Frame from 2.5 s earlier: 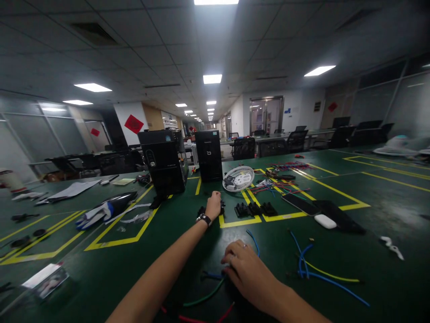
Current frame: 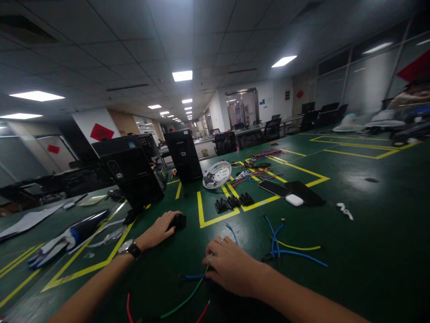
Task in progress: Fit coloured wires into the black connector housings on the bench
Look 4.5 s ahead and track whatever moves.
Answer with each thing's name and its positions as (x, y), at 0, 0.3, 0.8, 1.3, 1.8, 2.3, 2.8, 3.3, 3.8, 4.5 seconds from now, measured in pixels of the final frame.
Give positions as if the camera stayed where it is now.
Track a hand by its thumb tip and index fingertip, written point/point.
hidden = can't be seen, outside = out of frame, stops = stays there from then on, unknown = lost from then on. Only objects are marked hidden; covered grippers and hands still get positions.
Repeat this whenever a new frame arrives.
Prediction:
black connector housing: (168, 225) (156, 233) (147, 239) stops
black connector housing: (179, 222) (168, 229) (163, 232) stops
black connector housing: (221, 205) (221, 205) (222, 204) (199, 217) (201, 225) (202, 228) (206, 231) (198, 232) (190, 209) (198, 216)
green and yellow wire: (297, 248) (297, 248) (297, 248) (297, 248) (297, 248) (297, 248) (297, 248) (297, 248) (297, 248) (283, 243)
blue wire: (233, 235) (229, 264) stops
blue wire: (298, 254) (288, 241) (274, 224) (242, 230) (215, 237) (216, 233) (215, 233) (206, 242) (186, 266) (197, 296)
left hand: (175, 227)/(182, 214) (164, 228)/(172, 211) (227, 207)/(222, 202) (208, 222)/(198, 212) (211, 232)/(201, 209) (212, 235)/(200, 208) (210, 241)/(209, 217) (193, 219)/(195, 213) (182, 195)/(184, 195) (193, 206)/(195, 208)
right hand: (207, 277)/(205, 266) (248, 237)/(240, 239) (280, 249)/(276, 251) (236, 225)/(238, 235) (209, 225)/(213, 236) (210, 223)/(218, 235) (210, 224)/(220, 239) (203, 233)/(209, 248) (193, 260)/(191, 267) (291, 243)/(287, 245)

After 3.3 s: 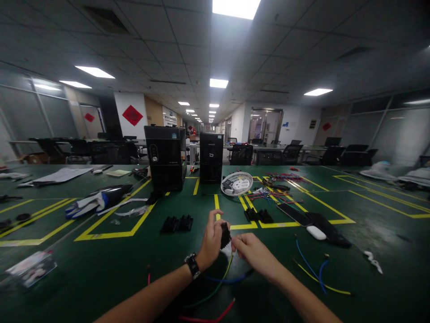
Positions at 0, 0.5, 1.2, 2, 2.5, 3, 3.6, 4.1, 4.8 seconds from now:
black connector housing: (224, 235) (212, 210) (214, 219) (209, 222) (205, 224) stops
black connector housing: (251, 214) (251, 214) (251, 214) (251, 214) (246, 216) (221, 232) (223, 235) (224, 234) (216, 211)
green and yellow wire: (321, 283) (321, 283) (305, 274) (320, 259) (270, 217) (227, 252) (231, 246) (233, 250) (231, 255)
blue wire: (232, 248) (213, 264) (224, 298) stops
left hand: (224, 221)/(224, 216) (209, 194)/(210, 195) (212, 208)/(214, 210) (235, 221)/(235, 206) (251, 226)/(246, 211) (232, 242)/(222, 225) (232, 245)/(224, 219) (230, 237)/(224, 220) (207, 200)/(210, 198)
right hand: (231, 237)/(233, 254) (220, 261)/(214, 267) (314, 278)/(308, 279) (319, 258)/(317, 266) (272, 220)/(274, 227) (235, 233)/(229, 227) (234, 237)/(228, 229) (234, 237)/(229, 231) (233, 252)/(231, 256)

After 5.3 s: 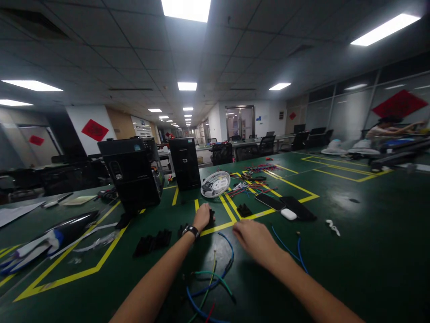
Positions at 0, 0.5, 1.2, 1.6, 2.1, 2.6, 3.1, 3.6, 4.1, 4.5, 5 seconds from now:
black connector housing: (210, 216) (207, 219) (202, 223) stops
black connector housing: (245, 211) (245, 211) (246, 211) (228, 221) (211, 238) (212, 241) (212, 242) (213, 243) (215, 246) (216, 245) (178, 218)
blue wire: (284, 245) (268, 229) (258, 214) (241, 223) (221, 239) (223, 241) (224, 244) (226, 249) (227, 264) (229, 248) (203, 293)
right hand: (238, 233)/(238, 236) (271, 225)/(269, 225) (259, 211)/(258, 213) (238, 218)/(235, 216) (226, 236)/(217, 228) (226, 236)/(217, 229) (225, 238)/(216, 232) (225, 238)/(215, 232) (222, 244)/(210, 239) (225, 235)/(217, 235) (209, 266)/(208, 273)

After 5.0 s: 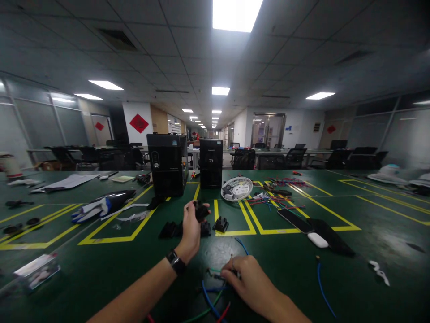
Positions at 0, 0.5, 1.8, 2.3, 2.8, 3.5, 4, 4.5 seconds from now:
black connector housing: (168, 231) (168, 231) (207, 229) (205, 225) (211, 232) stops
black connector housing: (201, 212) (239, 221) (264, 222) stops
blue wire: (215, 289) (220, 281) stops
blue wire: (322, 290) (322, 290) (318, 289) (217, 226) (196, 223) (202, 223) (200, 226) (199, 230)
left hand: (195, 200)/(198, 201) (217, 219)/(220, 213) (211, 236)/(209, 223) (215, 236)/(211, 217) (216, 235)/(218, 222) (215, 232)/(220, 222) stops
right hand: (225, 265)/(223, 272) (234, 233)/(232, 212) (304, 254)/(304, 255) (242, 229)/(242, 225) (219, 225)/(225, 222) (222, 225)/(227, 222) (222, 226)/(227, 223) (219, 227)/(224, 225)

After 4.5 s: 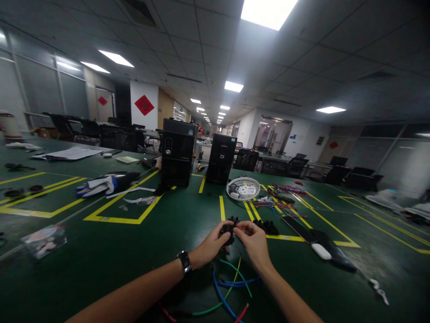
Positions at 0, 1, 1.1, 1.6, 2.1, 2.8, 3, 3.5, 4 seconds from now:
black connector housing: (227, 234) (228, 235) (226, 234) (227, 235) (230, 239) (222, 233) (222, 232) (222, 232) (220, 228)
blue wire: (237, 232) (240, 252) (241, 252) (245, 265) (250, 272) (235, 240) (230, 239) (229, 239) (227, 236)
left hand: (231, 233)/(234, 224) (231, 234)/(233, 225) (230, 232)/(232, 224) (231, 234)/(234, 225) (232, 238)/(238, 232) (225, 222)/(222, 219) (225, 223)/(220, 216) (223, 222)/(221, 217) (214, 211)/(217, 212)
right hand: (234, 228)/(237, 227) (233, 229)/(235, 228) (233, 229)/(234, 226) (233, 231)/(234, 226) (234, 237)/(232, 227) (229, 239)/(224, 233) (228, 240)/(223, 240) (228, 240)/(223, 240) (227, 239)/(223, 236)

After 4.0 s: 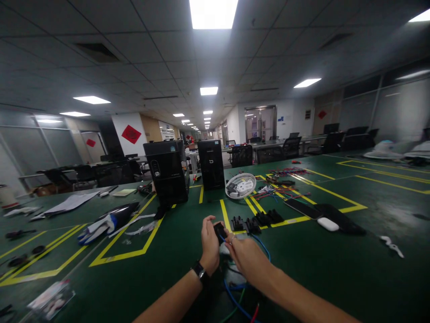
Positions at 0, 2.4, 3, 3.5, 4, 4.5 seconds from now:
black connector housing: (238, 223) (238, 223) (238, 223) (234, 242) (233, 242) (240, 249)
red wire: (255, 313) hidden (274, 301) (271, 290) (277, 293) (254, 266)
left hand: (211, 218)/(216, 217) outside (241, 229)/(239, 213) (247, 248)/(234, 233) (245, 249)/(229, 226) (252, 263)/(234, 228)
right hand: (229, 241)/(226, 239) (266, 282)/(260, 279) (259, 271)/(260, 257) (251, 244)/(253, 245) (254, 236)/(255, 237) (244, 246)/(250, 254)

